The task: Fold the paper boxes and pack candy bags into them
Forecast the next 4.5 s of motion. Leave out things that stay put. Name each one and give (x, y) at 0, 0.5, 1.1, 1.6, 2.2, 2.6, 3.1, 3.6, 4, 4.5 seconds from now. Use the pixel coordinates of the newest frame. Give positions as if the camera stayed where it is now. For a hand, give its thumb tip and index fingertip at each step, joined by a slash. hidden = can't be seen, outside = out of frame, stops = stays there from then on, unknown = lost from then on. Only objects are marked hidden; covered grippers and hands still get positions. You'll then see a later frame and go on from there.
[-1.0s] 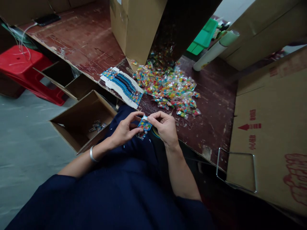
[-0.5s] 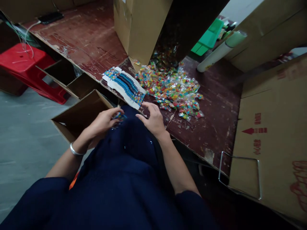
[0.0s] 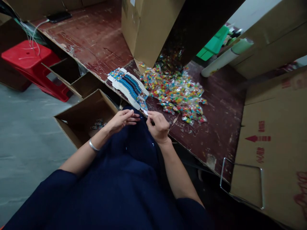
small colorful paper box with white flaps: (142, 103) (144, 128) (146, 126) (146, 134) (147, 132) (143, 135) (132, 141) (151, 130) (149, 127) (147, 133)
small clear bag of colorful candy: hidden hidden hidden hidden hidden hidden (170, 108) (158, 120) hidden hidden
left hand: (135, 110)/(135, 116) (145, 133)/(150, 127) (148, 125)/(144, 119) (148, 133)/(146, 125) (147, 133)/(146, 120) (146, 131)/(144, 124) (128, 142)/(132, 139) (149, 133)/(150, 129) (147, 130)/(149, 122) (150, 132)/(148, 124)
right hand: (148, 117)/(143, 117) (143, 131)/(147, 122) (150, 125)/(150, 123) (151, 125)/(151, 127) (151, 121)/(152, 124) (147, 127)/(147, 126) (165, 110)/(167, 109) (165, 119)/(165, 120) (156, 123)/(154, 123) (151, 125)/(152, 126)

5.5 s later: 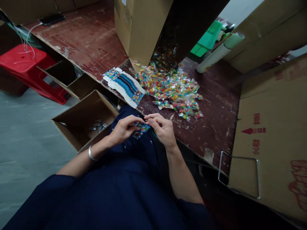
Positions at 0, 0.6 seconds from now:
small colorful paper box with white flaps: (141, 130) (113, 119)
left hand: (141, 127)/(144, 123) (115, 121)/(120, 118)
right hand: (147, 119)/(146, 123) (147, 109)/(147, 109)

